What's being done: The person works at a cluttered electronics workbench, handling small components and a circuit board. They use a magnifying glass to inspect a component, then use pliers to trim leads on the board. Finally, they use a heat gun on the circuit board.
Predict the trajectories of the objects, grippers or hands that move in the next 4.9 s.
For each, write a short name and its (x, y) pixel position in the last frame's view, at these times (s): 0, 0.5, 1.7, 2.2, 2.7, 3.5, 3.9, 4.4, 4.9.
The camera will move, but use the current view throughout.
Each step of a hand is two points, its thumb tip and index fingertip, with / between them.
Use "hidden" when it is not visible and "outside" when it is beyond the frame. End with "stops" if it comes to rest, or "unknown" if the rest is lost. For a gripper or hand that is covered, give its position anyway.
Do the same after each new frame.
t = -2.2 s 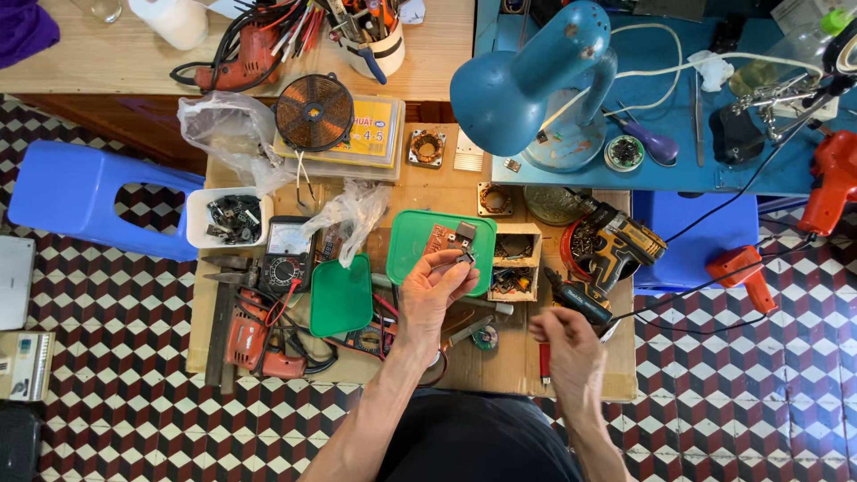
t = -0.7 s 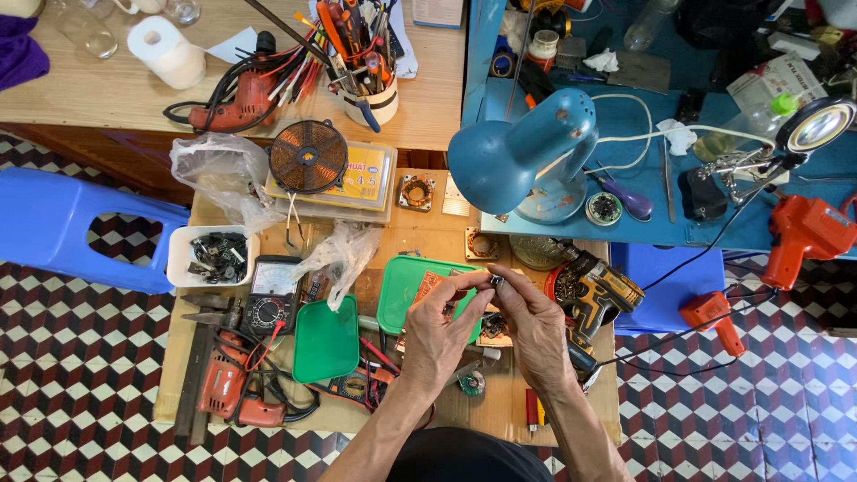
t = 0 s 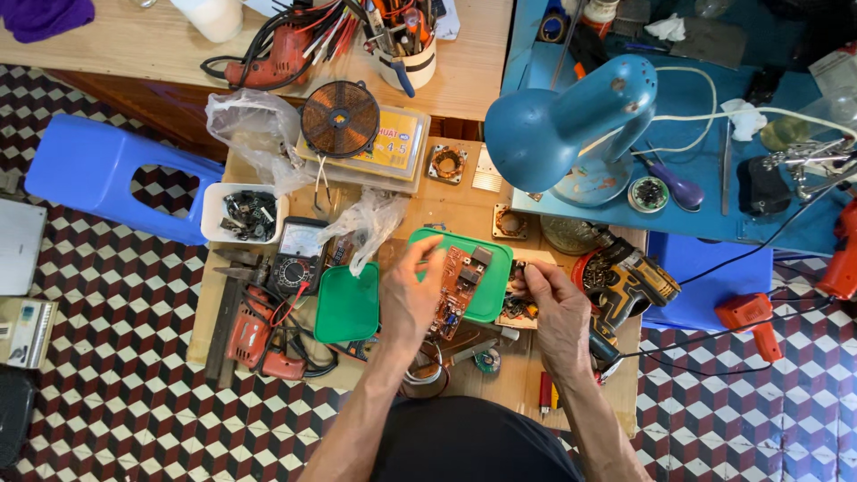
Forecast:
circuit board, brown on one side and green on the other: (457, 288) (456, 272) (452, 205) (459, 189) (464, 196) (463, 203) (461, 205) (463, 207) (464, 212)
small metal electronic component: (521, 269) (513, 268) (519, 259) (517, 236) (512, 239) (489, 249) stops
left hand: (448, 258)/(443, 243) (469, 297)/(437, 256) (458, 231)/(468, 231) (471, 234)/(472, 228) (472, 237)/(472, 231) (471, 243)/(470, 231) (471, 243)/(470, 230) (473, 245)/(472, 237) (475, 245)/(474, 242)
right hand: (530, 272)/(519, 262) (526, 268)/(512, 268) (532, 260)/(517, 256) (526, 240)/(522, 232) (524, 244)/(519, 232) (506, 247)/(499, 240) stops

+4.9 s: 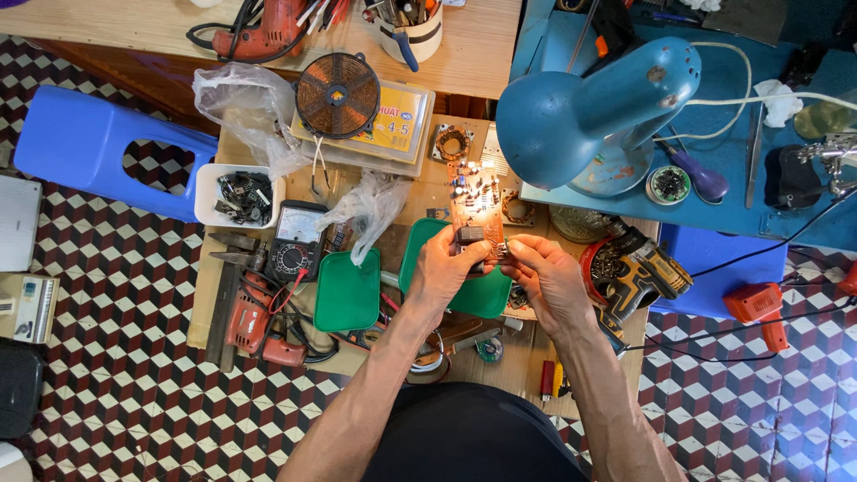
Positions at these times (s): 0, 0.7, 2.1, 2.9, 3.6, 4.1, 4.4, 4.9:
circuit board, brown on one side and green on the other: (477, 213) (477, 215) (469, 222) (470, 219) (498, 224) (497, 237) (500, 260) (495, 272)
left hand: (488, 243)/(486, 239) (486, 248)/(485, 241) (486, 257)/(480, 248) (485, 252)/(485, 246) (490, 271)/(505, 242) (473, 249)/(476, 235) (469, 249)/(479, 244) (465, 253)/(471, 249)
right hand: (519, 245)/(511, 240) (517, 249)/(513, 240) (508, 256)/(505, 249) (518, 232)/(496, 242) (518, 232)/(508, 236) (545, 225)/(539, 216) (511, 239)/(508, 233) (505, 251)/(504, 253)

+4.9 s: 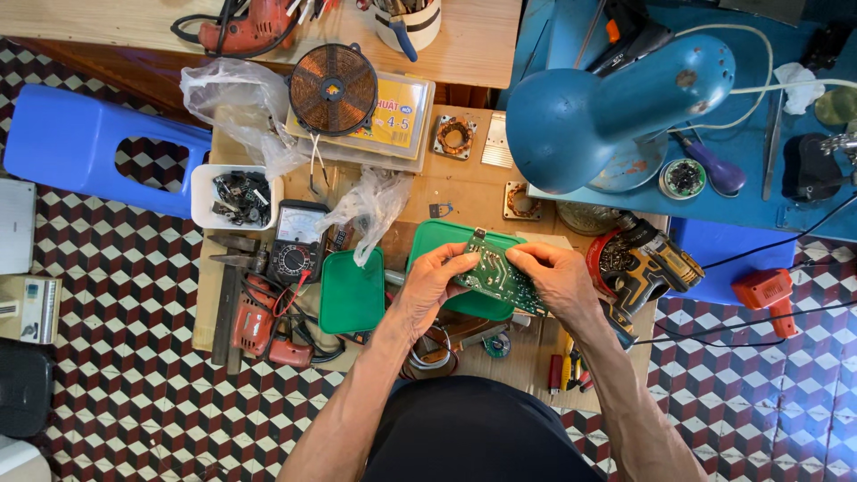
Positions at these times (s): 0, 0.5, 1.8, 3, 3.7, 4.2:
circuit board, brown on one side and green on the other: (503, 276) (505, 278) (516, 283) (511, 270) (483, 268) (496, 270)
left hand: (471, 258)/(478, 252) (472, 263)/(480, 258) (516, 296)/(516, 269) (482, 263)/(479, 246) (441, 267)/(447, 258) (452, 271)/(460, 264)
right hand: (513, 254)/(511, 255) (505, 241)/(506, 236) (619, 291)/(610, 281) outside outside (748, 258)/(741, 260)

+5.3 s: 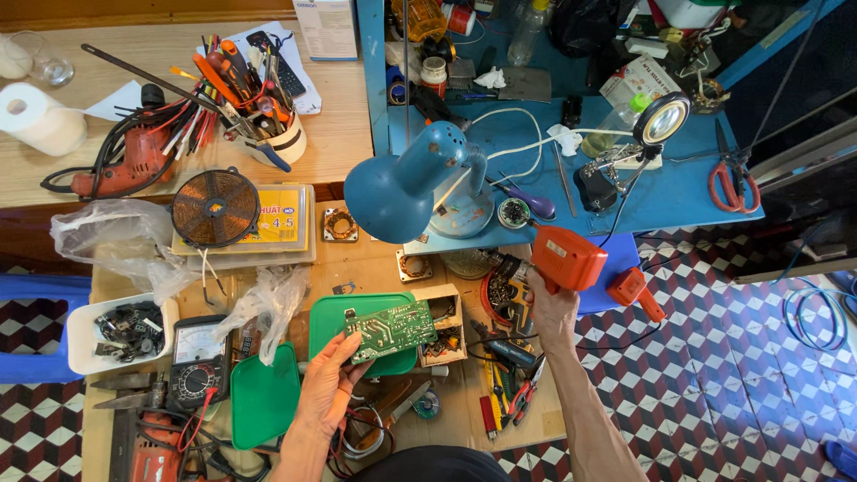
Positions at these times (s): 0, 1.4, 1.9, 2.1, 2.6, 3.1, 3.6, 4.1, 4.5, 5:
circuit board, brown on one side and green on the other: (391, 331) (392, 330) (390, 329) (389, 330) (392, 330) (393, 329) (394, 313) stops
left hand: (352, 339)/(357, 334) (352, 340)/(358, 334) (350, 340)/(356, 335) (350, 340)/(356, 335) (350, 340)/(356, 333) (354, 339)/(358, 332) (356, 324)/(362, 316) stops

